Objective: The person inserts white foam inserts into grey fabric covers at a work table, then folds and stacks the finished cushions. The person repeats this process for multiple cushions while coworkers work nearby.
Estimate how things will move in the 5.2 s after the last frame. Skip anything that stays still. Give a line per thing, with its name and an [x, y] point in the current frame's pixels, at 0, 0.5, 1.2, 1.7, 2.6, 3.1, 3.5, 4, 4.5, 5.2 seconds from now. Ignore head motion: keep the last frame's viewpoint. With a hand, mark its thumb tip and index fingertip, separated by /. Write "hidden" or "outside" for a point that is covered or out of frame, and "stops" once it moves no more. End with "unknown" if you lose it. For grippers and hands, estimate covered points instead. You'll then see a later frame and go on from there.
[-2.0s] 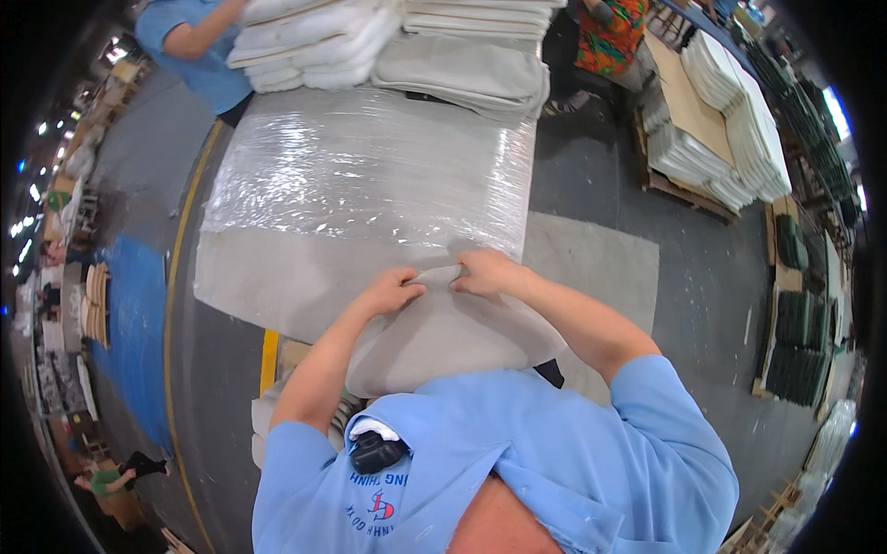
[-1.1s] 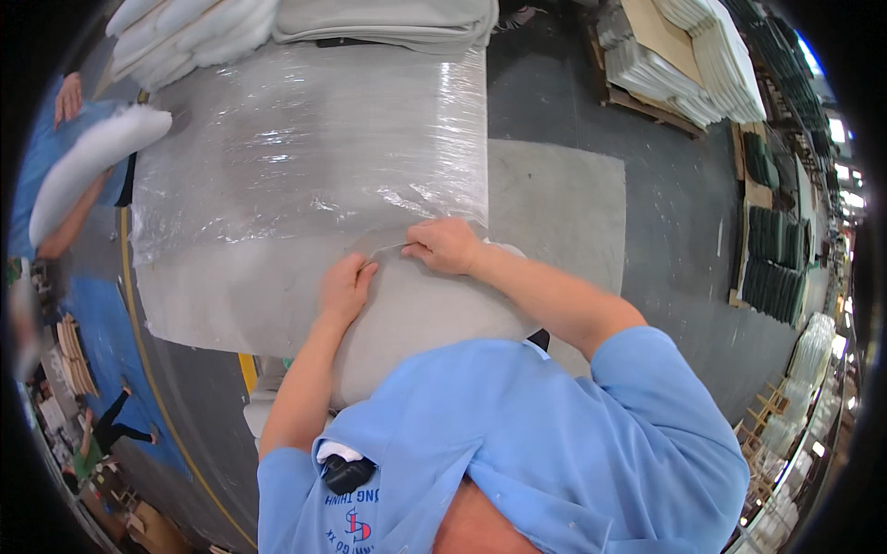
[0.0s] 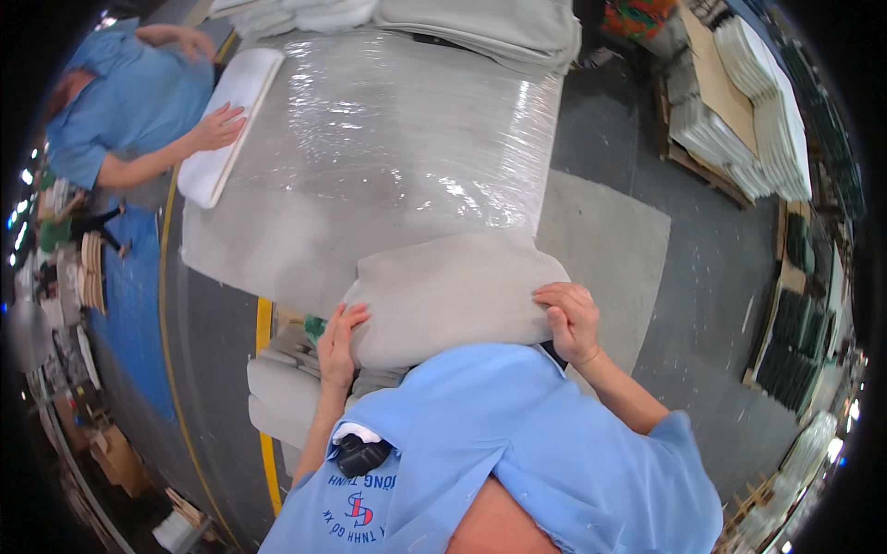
grey covered cushion: [457, 298] [439, 291] [423, 287] [456, 187] [499, 267] [504, 269] [505, 282] [517, 302] [508, 292] [500, 289]
left hand: [340, 322]/[364, 320] [308, 290]/[344, 294] [295, 280]/[326, 270] [386, 221]/[384, 209] [488, 254]/[488, 258] [499, 253]/[480, 239] [519, 230]/[496, 232] [516, 231]/[502, 237] [547, 228]/[548, 208] [535, 242]/[546, 225]
right hand: [551, 306]/[543, 300] [563, 276]/[552, 262] [431, 306]/[427, 269] [486, 211]/[501, 161] [532, 268]/[524, 253] [532, 257]/[521, 250] [547, 248]/[532, 241] [527, 238]/[513, 236] [540, 246]/[524, 242] [536, 240]/[520, 240]

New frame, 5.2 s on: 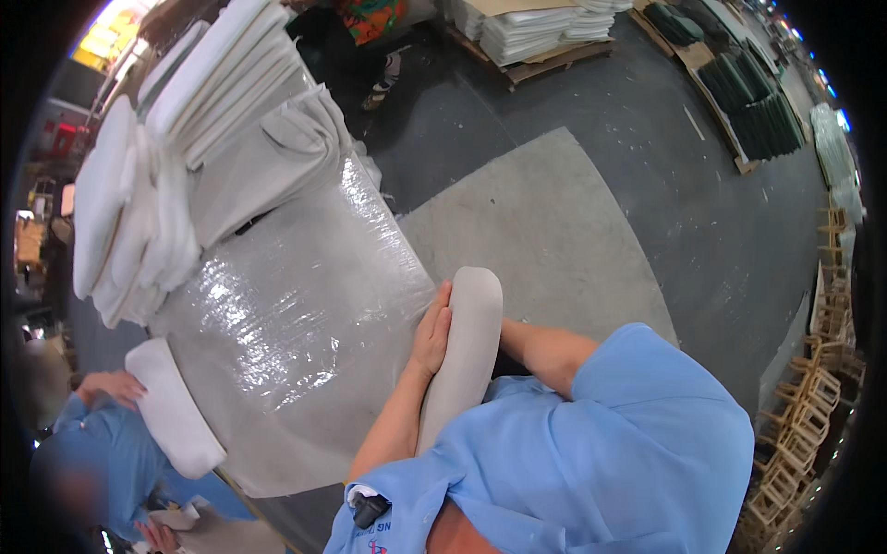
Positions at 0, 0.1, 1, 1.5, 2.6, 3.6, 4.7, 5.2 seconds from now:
grey covered cushion: [464, 353] [459, 349] [429, 357] [418, 347] [386, 368] [376, 361] [432, 386] [488, 483]
left hand: [449, 309]/[449, 283] [444, 311]/[445, 286] [378, 469]/[376, 444] [336, 458]/[345, 432] [328, 468]/[342, 448] [354, 484]/[347, 467] [509, 468]/[498, 474] [572, 482]/[574, 482]
right hand: [465, 282]/[455, 290] [465, 277]/[458, 285] [472, 214]/[443, 248] [461, 208]/[443, 235] [433, 310]/[413, 285] [407, 279]/[389, 273] [375, 368]/[347, 349] [436, 537]/[415, 537]

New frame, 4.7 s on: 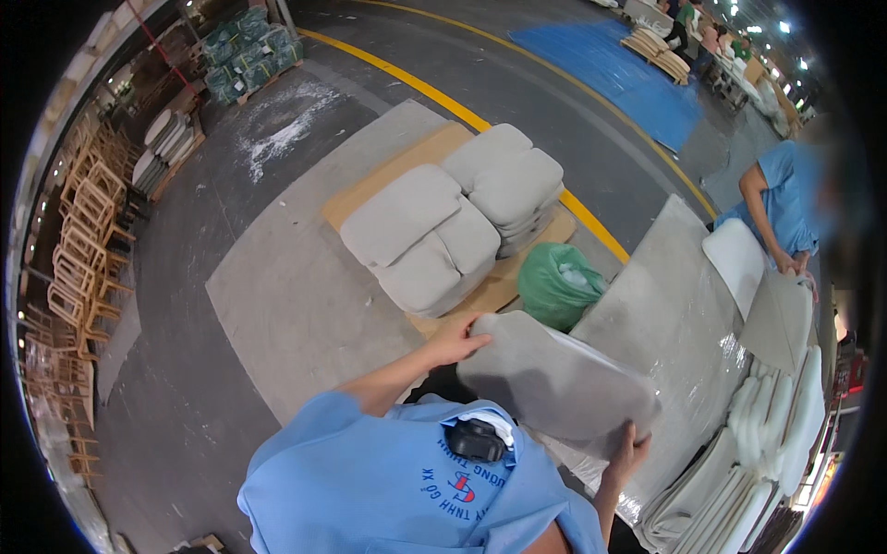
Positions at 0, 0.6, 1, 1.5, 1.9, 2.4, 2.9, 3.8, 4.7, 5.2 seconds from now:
grey covered cushion: [557, 384] [459, 264] [442, 259] [442, 254] [451, 253] [455, 261] stops
white foam insert: [748, 515] [748, 515] [748, 515] [748, 515] [748, 515] [748, 515] [748, 515] [748, 515] [735, 537] [736, 534]
left hand: [488, 342]/[486, 319] [378, 295]/[367, 285] [305, 308]/[307, 317] [301, 289]/[301, 293] [333, 283]/[332, 286] [428, 278]/[423, 278] [470, 427]/[474, 420] unknown
right hand: [628, 424]/[640, 420] [524, 215]/[542, 209] [454, 288]/[475, 296] [447, 271]/[468, 273] [454, 277]/[480, 282] [450, 424]/[465, 437] [436, 532]/[435, 538] [519, 544]/[515, 541] outside outside

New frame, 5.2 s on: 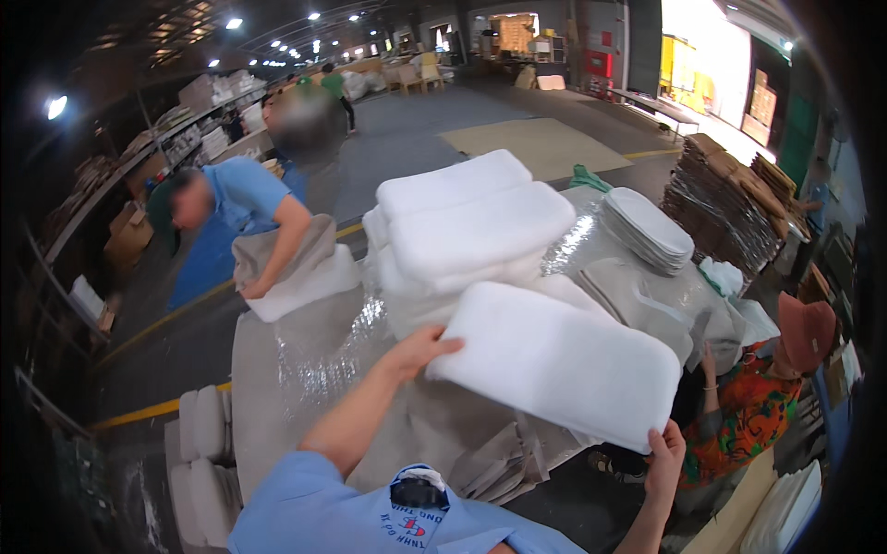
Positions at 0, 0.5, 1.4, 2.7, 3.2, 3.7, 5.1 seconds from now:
white foam insert: [557, 363] [323, 466] [273, 458] [220, 426] [215, 429] [227, 404] [222, 422]
left hand: [465, 342]/[464, 336] [269, 505]/[272, 502] [298, 533]/[310, 535] [189, 434]/[177, 398] [196, 413]/[179, 381] [199, 399]/[184, 368] [194, 425]/[181, 401]
right hand: [652, 429]/[651, 419] [402, 436]/[400, 429] [338, 530]/[341, 528] [224, 418]/[231, 414] [180, 388]/[198, 394] [242, 367]/[249, 380] [232, 407]/[244, 417]

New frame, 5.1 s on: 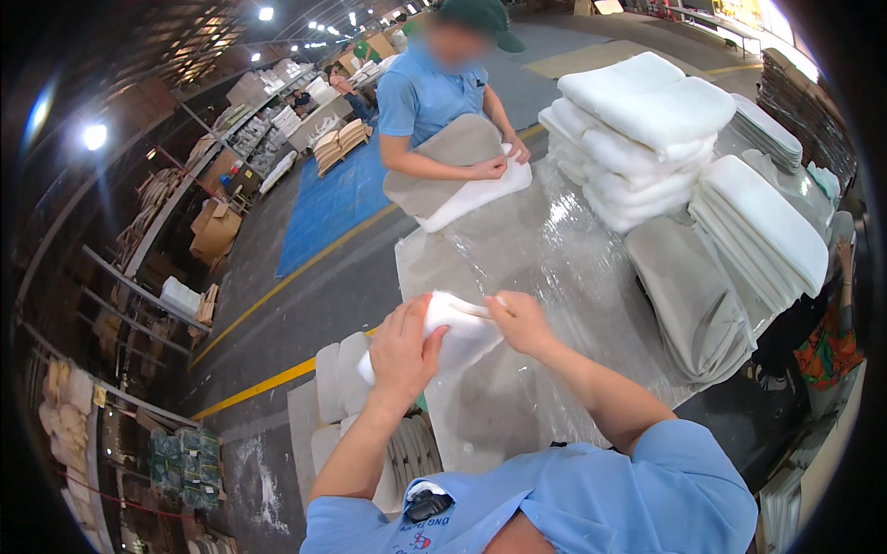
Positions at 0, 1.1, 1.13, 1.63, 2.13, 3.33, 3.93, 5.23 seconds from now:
white foam insert: [443, 337] [504, 407] [504, 411] [499, 410] [499, 410] [497, 392] [494, 394] [503, 423]
small white foam scrap: hidden [624, 434] [617, 443] [516, 489] hidden hidden hidden hidden
left hand: [443, 330]/[427, 297] [564, 495]/[564, 463] [570, 495]/[566, 464] [518, 487]/[519, 471] [446, 460]/[455, 449] [463, 378]/[468, 377] [444, 380]/[451, 378] [431, 474]/[442, 470]
right hand: [487, 299]/[496, 314] [619, 440]/[629, 439] [612, 447]/[621, 443] [529, 502]/[517, 488] [448, 460]/[446, 453] [491, 401]/[500, 375] [491, 400]/[497, 373] [572, 333]/[579, 340]

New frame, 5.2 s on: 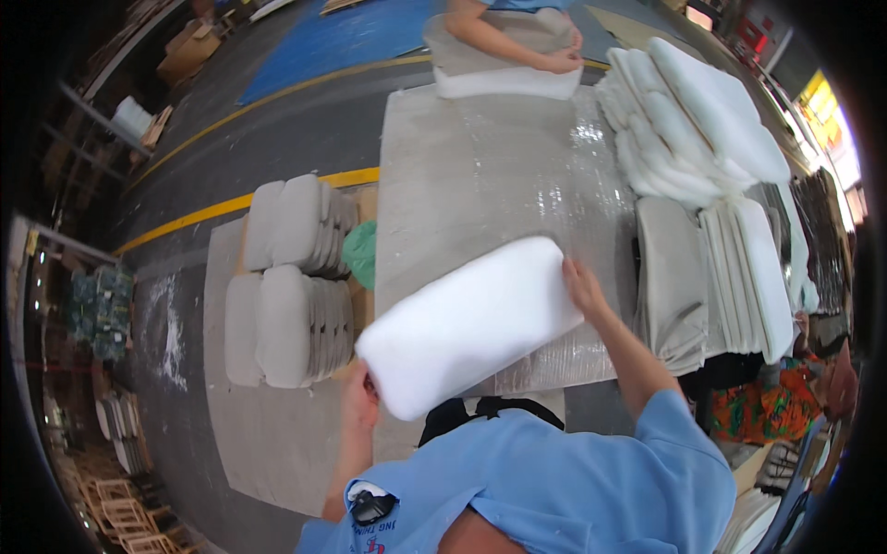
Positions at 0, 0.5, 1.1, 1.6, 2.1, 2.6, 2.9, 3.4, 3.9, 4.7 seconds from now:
white foam insert: [468, 325] [489, 339] [479, 338] [488, 340] [515, 357] [508, 345] [490, 344] [451, 352] [447, 360] [447, 360]
grey fabric cover: [672, 281] [672, 281] [672, 281] [672, 281] [672, 281] [673, 278] [688, 285] [597, 244] [511, 269] [496, 255]
left hand: [362, 359]/[374, 357] [372, 311]/[384, 319] [376, 291]/[388, 298] [362, 281]/[380, 288] [470, 367]/[486, 321] [467, 352]/[479, 326] [450, 347]/[469, 324] [450, 339]/[460, 298] [434, 236]/[447, 224] [427, 252]/[444, 228]
right hand: [564, 257]/[561, 266] [605, 316]/[591, 326] [599, 296]/[587, 313] [606, 350]/[584, 346] [597, 337]/[587, 335] [642, 260]/[644, 262] [682, 265]/[678, 264] [656, 272]/[653, 262] [592, 277]/[597, 242] [556, 202]/[568, 168]

